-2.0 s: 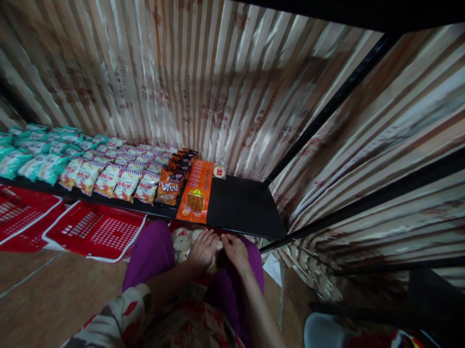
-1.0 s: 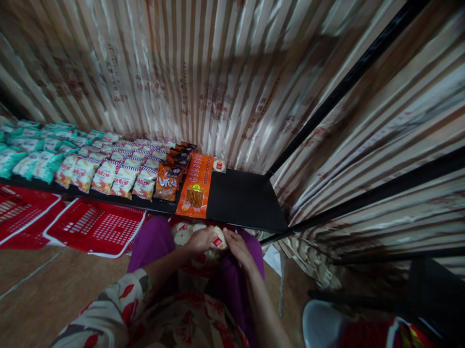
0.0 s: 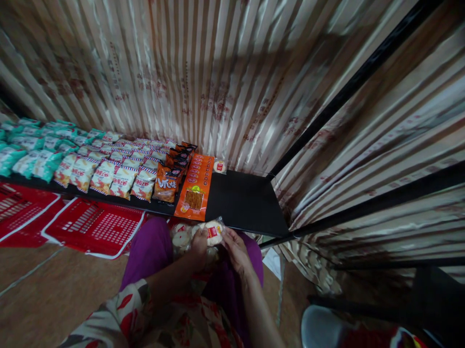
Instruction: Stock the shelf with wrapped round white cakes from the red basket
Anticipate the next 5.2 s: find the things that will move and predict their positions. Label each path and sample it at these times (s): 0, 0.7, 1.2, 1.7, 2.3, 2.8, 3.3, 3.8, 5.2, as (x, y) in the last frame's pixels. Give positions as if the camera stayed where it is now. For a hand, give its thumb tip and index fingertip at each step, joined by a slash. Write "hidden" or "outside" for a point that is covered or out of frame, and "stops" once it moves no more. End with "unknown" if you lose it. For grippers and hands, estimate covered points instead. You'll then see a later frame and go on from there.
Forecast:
wrapped round white cake with red label: (213, 233) (222, 227) (227, 226) (230, 216) (230, 210) (229, 206) (228, 201) (227, 196) (225, 180)
right hand: (222, 232)/(221, 228) (230, 228)/(228, 223) (235, 221)/(234, 221) (236, 216)/(235, 215) (236, 208)/(234, 208) (234, 207)/(233, 206) (233, 202)/(232, 202) (232, 196)/(231, 197) (230, 181)/(229, 182)

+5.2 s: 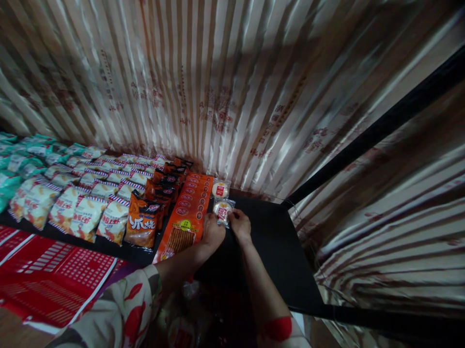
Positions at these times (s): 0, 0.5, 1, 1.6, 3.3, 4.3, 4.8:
wrapped round white cake with red label: (223, 212) (222, 204) (222, 199) (221, 196) stops
left hand: (218, 224)/(219, 217) (218, 218)/(219, 209) (219, 213)/(219, 203) (220, 211)/(223, 202) (225, 222)/(225, 214) (206, 291)/(213, 277) (202, 304)/(211, 302)
right hand: (230, 213)/(230, 211) (229, 206)/(229, 205) (228, 200)/(228, 199) (228, 196)/(227, 196) (229, 210)/(228, 207) (215, 270)/(208, 261) (210, 284)/(202, 276)

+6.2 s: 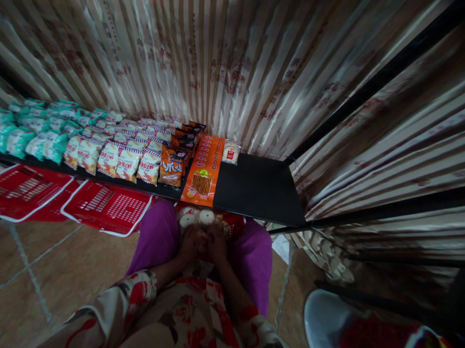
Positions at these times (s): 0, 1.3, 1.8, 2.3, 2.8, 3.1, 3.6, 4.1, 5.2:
wrapped round white cake with red label: hidden (214, 230) (215, 226) (218, 228) (220, 225) (225, 223) (229, 216) (230, 211) (235, 197)
right hand: (212, 237)/(206, 232) (209, 234)/(208, 232) (218, 232)/(216, 232) (225, 233)/(221, 231) (229, 231)/(225, 231) (232, 227)/(230, 226) (235, 219)/(234, 218) (236, 216)/(235, 213) (239, 202)/(240, 200)

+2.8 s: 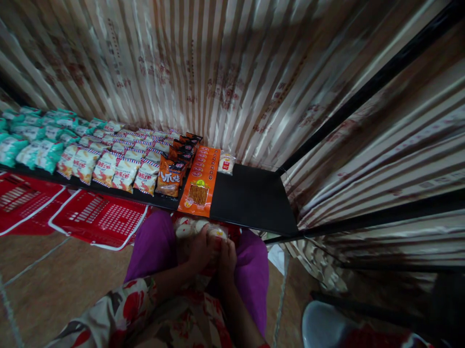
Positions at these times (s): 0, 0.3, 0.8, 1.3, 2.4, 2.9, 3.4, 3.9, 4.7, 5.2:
wrapped round white cake with red label: (217, 236) (221, 234) (225, 226) (227, 221) (231, 207) (232, 202) (231, 197) (232, 191) (230, 183) (230, 178)
left hand: (212, 237)/(210, 226) (215, 231)/(215, 222) (216, 227)/(218, 218) (218, 222)/(221, 217) (221, 211)/(224, 204) (222, 208)/(224, 201) (225, 204)/(225, 195) (227, 199)/(226, 192) (227, 192)/(225, 185) (227, 187)/(227, 181)
right hand: (225, 242)/(221, 241) (229, 238)/(227, 236) (232, 230)/(231, 228) (233, 226)/(232, 223) (235, 212)/(236, 210) (236, 208)/(237, 206) (237, 201)/(237, 200) (237, 195)/(237, 195) (235, 186)/(234, 187) (235, 181)/(234, 181)

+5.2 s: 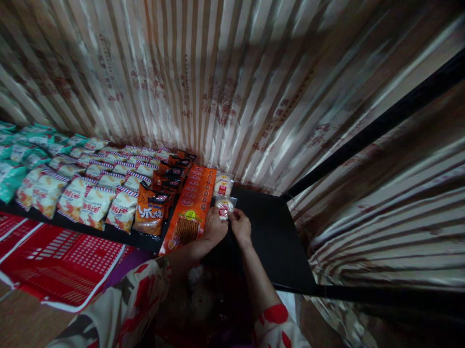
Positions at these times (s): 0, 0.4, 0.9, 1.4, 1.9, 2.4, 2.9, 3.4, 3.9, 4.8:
wrapped round white cake with red label: (225, 208) (224, 204) (225, 200) (225, 196) (224, 194) (223, 194) stops
left hand: (221, 220)/(221, 211) (222, 216)/(224, 208) (224, 210)/(223, 202) (223, 207)/(221, 198) (222, 206)/(220, 197) (221, 207)/(222, 197) (224, 216)/(226, 199) (224, 215)/(226, 199) (224, 214)/(225, 199) (228, 222)/(230, 217)
right hand: (231, 213)/(230, 211) (230, 209)/(230, 207) (231, 204)/(231, 203) (230, 200)/(230, 199) (229, 199)/(229, 196) (229, 198)/(229, 196) (229, 198)/(230, 195) (228, 197)/(230, 193) (228, 197)/(230, 195) (232, 212)/(230, 208)

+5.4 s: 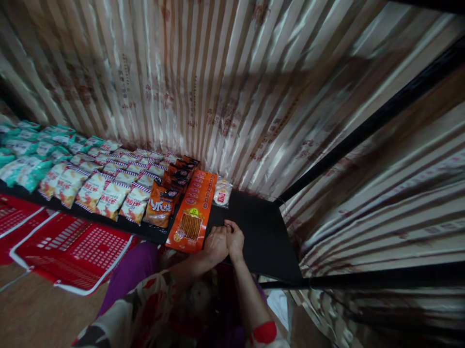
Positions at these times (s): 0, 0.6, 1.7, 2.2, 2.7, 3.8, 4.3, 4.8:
wrapped round white cake: hidden hidden hidden hidden hidden (199, 267) (200, 273) (202, 279)
left hand: (226, 237)/(228, 232) (224, 262)/(225, 255) (192, 287)/(197, 273) (192, 277)/(193, 266) (192, 278)/(195, 271) (197, 288)/(202, 279) (189, 292)/(197, 276) (189, 290)/(196, 279)
right hand: (229, 227)/(225, 223) (223, 247)/(218, 242) (200, 271)/(197, 264) (199, 269)/(196, 264) (201, 267)/(198, 261) (204, 275)/(202, 274) (204, 283)/(203, 276) (207, 286)/(205, 278)

